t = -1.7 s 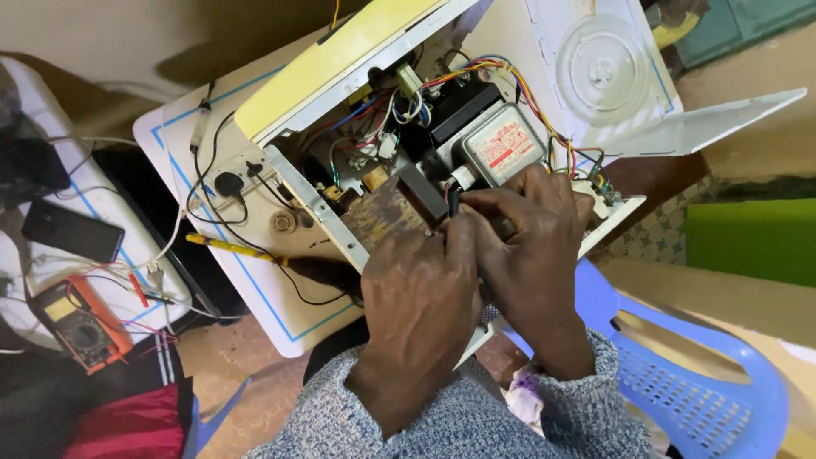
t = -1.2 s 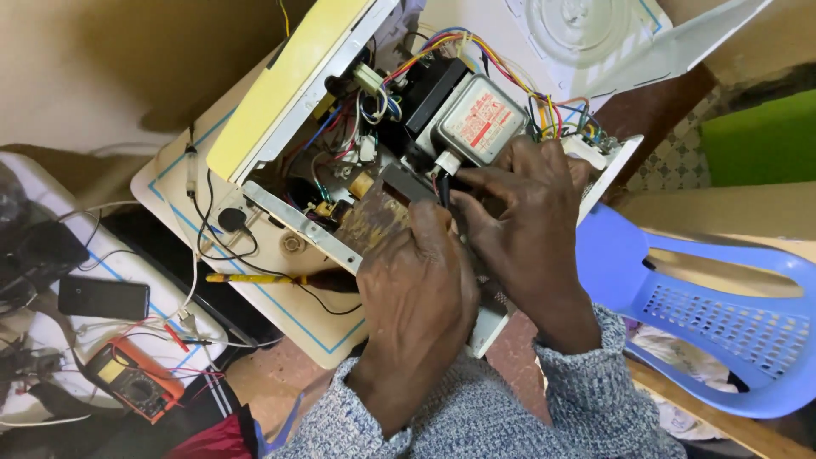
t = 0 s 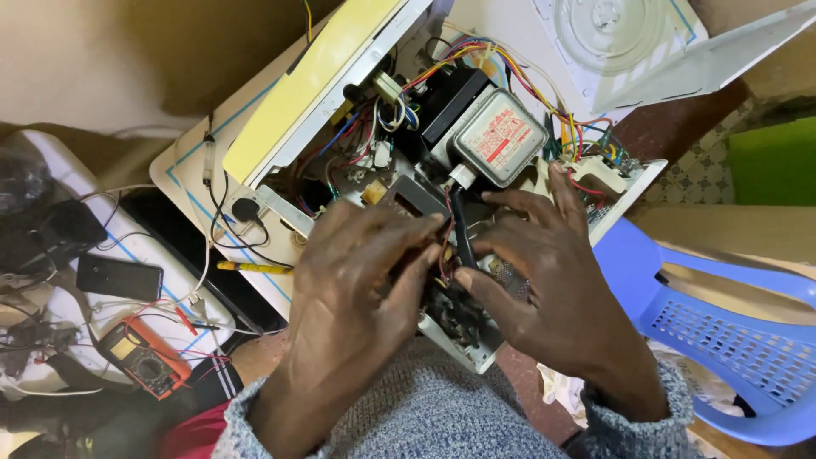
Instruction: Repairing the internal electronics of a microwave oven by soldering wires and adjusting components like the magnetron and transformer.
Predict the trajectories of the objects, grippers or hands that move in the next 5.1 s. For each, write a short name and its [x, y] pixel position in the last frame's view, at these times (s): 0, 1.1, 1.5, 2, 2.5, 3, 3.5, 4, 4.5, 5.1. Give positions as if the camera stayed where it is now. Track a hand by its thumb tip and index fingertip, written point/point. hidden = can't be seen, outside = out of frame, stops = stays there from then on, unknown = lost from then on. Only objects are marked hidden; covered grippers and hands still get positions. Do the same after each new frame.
black sleeved fuse cable: [463, 236] [468, 251] [473, 246] [460, 230] [458, 219] [457, 214] [457, 220] stops
left hand: [436, 248]/[434, 221] [445, 295]/[442, 284] [447, 289]/[449, 272] [485, 255]/[451, 247] [474, 249]/[445, 236] [471, 248]/[453, 217] [464, 245]/[454, 204] [463, 257]/[455, 214] [461, 238]/[451, 242] [472, 241]/[444, 219]
right hand: [458, 273]/[471, 264] [453, 300]/[470, 264] [460, 294]/[481, 284] [457, 294]/[475, 273] [448, 304]/[484, 247] [503, 278]/[490, 242] [461, 201]/[478, 223] [460, 202]/[469, 225] [455, 198]/[455, 194] [463, 181]/[471, 196]

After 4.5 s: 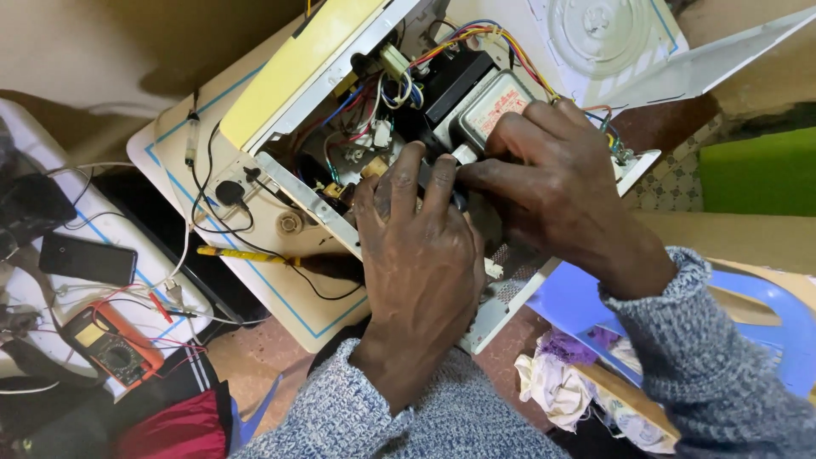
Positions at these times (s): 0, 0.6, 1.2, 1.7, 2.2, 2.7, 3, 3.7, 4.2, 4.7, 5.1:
black sleeved fuse cable: [459, 198] [454, 197] hidden hidden hidden [460, 227] [464, 231] [466, 211] [464, 217] stops
left hand: [465, 213]/[454, 218] [475, 217]/[448, 195] [464, 221]/[457, 221] [464, 212]/[461, 212] [472, 204]/[465, 208] [453, 197]/[445, 186] [456, 194]/[446, 200] [446, 216]/[459, 195] [466, 180]/[441, 163] [449, 184]/[434, 135] [438, 188]/[431, 129]
right hand: [461, 173]/[460, 169] [467, 158]/[475, 173] [458, 175]/[476, 186] [475, 161]/[477, 177] [497, 179]/[497, 160] [455, 269]/[475, 243] [453, 254]/[474, 241] [460, 227]/[472, 209] [470, 224]/[468, 216] [475, 226]/[470, 221] [473, 227]/[475, 219]

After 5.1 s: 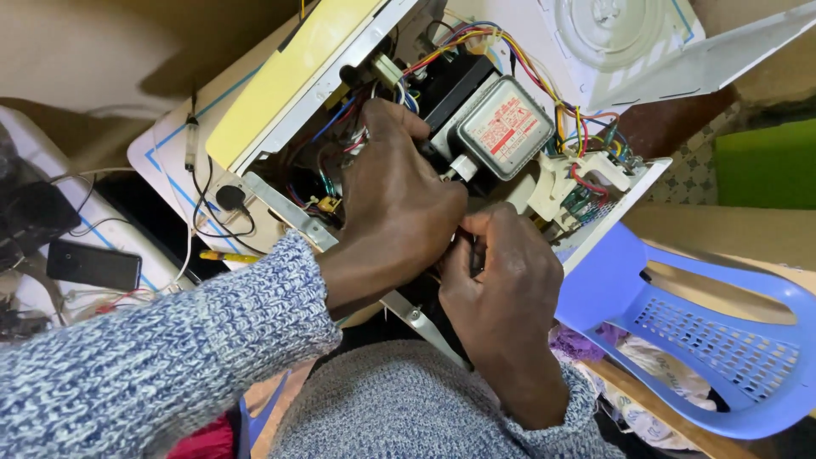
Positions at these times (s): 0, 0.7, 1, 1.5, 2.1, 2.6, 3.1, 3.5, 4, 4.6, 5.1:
black sleeved fuse cable: [464, 235] [459, 231] [465, 234] [464, 232] [464, 234] [469, 250] [463, 245] [463, 252] [456, 249] [450, 246] [451, 243]
left hand: [431, 201]/[423, 139] [441, 189]/[418, 132] [446, 165]/[418, 137] [432, 181]/[405, 143] [440, 189]/[411, 156] [467, 201]/[402, 135] [466, 188]/[375, 106] [466, 187]/[376, 108] [464, 194]/[379, 117] [466, 189]/[375, 106] [433, 165]/[399, 134]
right hand: [468, 239]/[470, 232] [456, 232]/[464, 234] [455, 230]/[461, 229] [458, 232]/[464, 227] [456, 233]/[455, 214] [467, 284]/[477, 247] [448, 276]/[465, 226] [457, 303]/[477, 236] [460, 285]/[469, 248] [444, 280]/[457, 225] [457, 259]/[466, 262]

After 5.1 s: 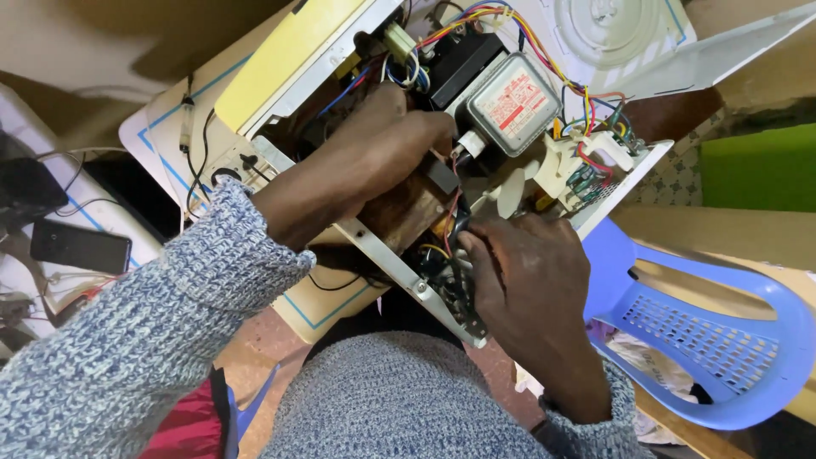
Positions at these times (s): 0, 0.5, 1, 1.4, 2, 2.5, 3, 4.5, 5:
open microwave oven with yellow front: [442, 138] [442, 138] [442, 138] [442, 138] [442, 138] [442, 138] [442, 138] [446, 139] [478, 101]
black sleeved fuse cable: [459, 223] [459, 218] [519, 176] [573, 138] stops
left hand: [448, 140]/[410, 113] [456, 162]/[437, 130] [503, 211]/[502, 155] [482, 307]/[483, 279] [414, 299]/[420, 297] [435, 294]/[435, 289] [451, 303]/[475, 265] [454, 311]/[483, 276] [532, 250]/[542, 236]
right hand: [466, 237]/[474, 242] [461, 238]/[461, 232] [617, 236]/[598, 245] [547, 240]/[540, 185] [528, 241]/[515, 187] [528, 264]/[510, 243] [509, 266]/[478, 249] [530, 257]/[620, 212] [594, 194]/[663, 123]

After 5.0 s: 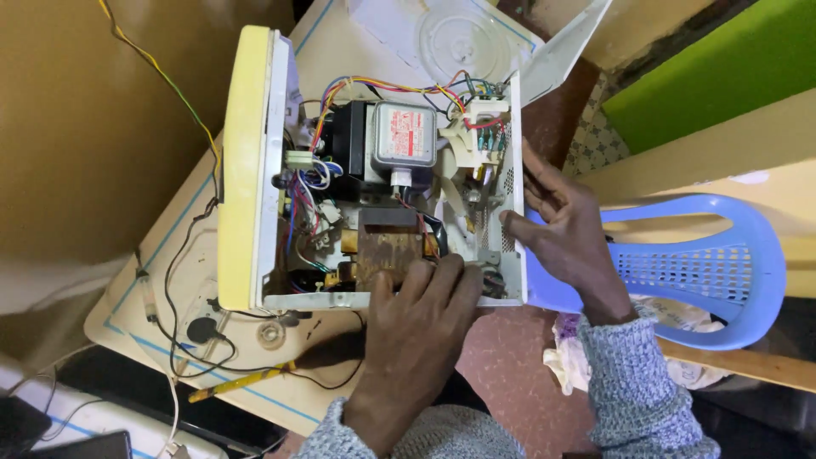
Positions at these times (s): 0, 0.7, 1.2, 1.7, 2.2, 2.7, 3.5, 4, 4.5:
open microwave oven with yellow front: [376, 185] [392, 145] stops
left hand: [467, 287]/[470, 272] [511, 250]/[500, 199] [499, 230]/[471, 186] [495, 214]/[476, 170] [498, 217]/[481, 175] [505, 239]/[489, 197] [543, 229]/[523, 208] [546, 219]/[527, 207] [534, 228]/[522, 222]
right hand: [501, 216]/[521, 143] [508, 141]/[515, 72] [510, 136]/[515, 72] [513, 129]/[522, 70] [515, 128]/[520, 70] [515, 128]/[520, 69] [518, 126]/[521, 68] stops

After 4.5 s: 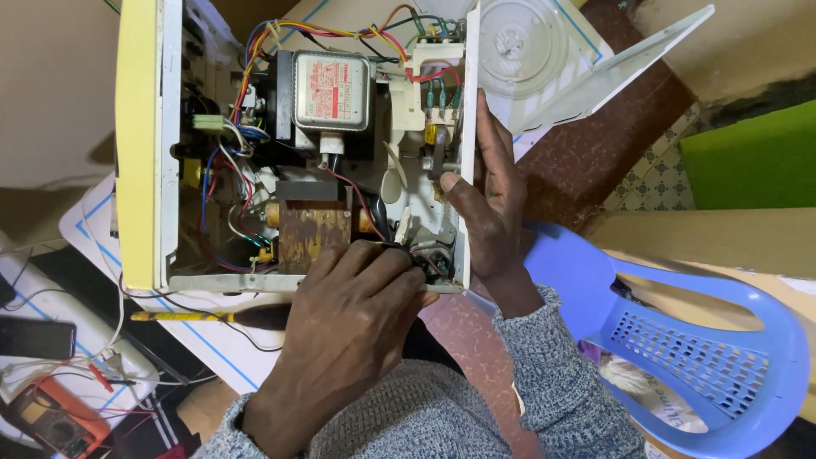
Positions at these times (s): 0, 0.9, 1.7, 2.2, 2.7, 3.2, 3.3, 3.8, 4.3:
open microwave oven with yellow front: [300, 147] [301, 153] [302, 153] [310, 157] [312, 158] [363, 153] [359, 159] [367, 182] [347, 168]
left hand: [427, 295]/[418, 283] [391, 289]/[381, 265] [192, 255]/[90, 206] [209, 281]/[125, 241] [109, 319]/[138, 307] [74, 238]/[64, 234] [80, 209]/[71, 203] [123, 169]/[138, 177] [141, 166]/[140, 172]
right hand: [447, 174]/[478, 96] [409, 305]/[423, 236] [423, 284]/[415, 240] [483, 250]/[431, 222] [407, 310]/[464, 176] [466, 213]/[491, 175] [467, 213]/[492, 173] [464, 218]/[500, 186] [460, 212]/[490, 176]

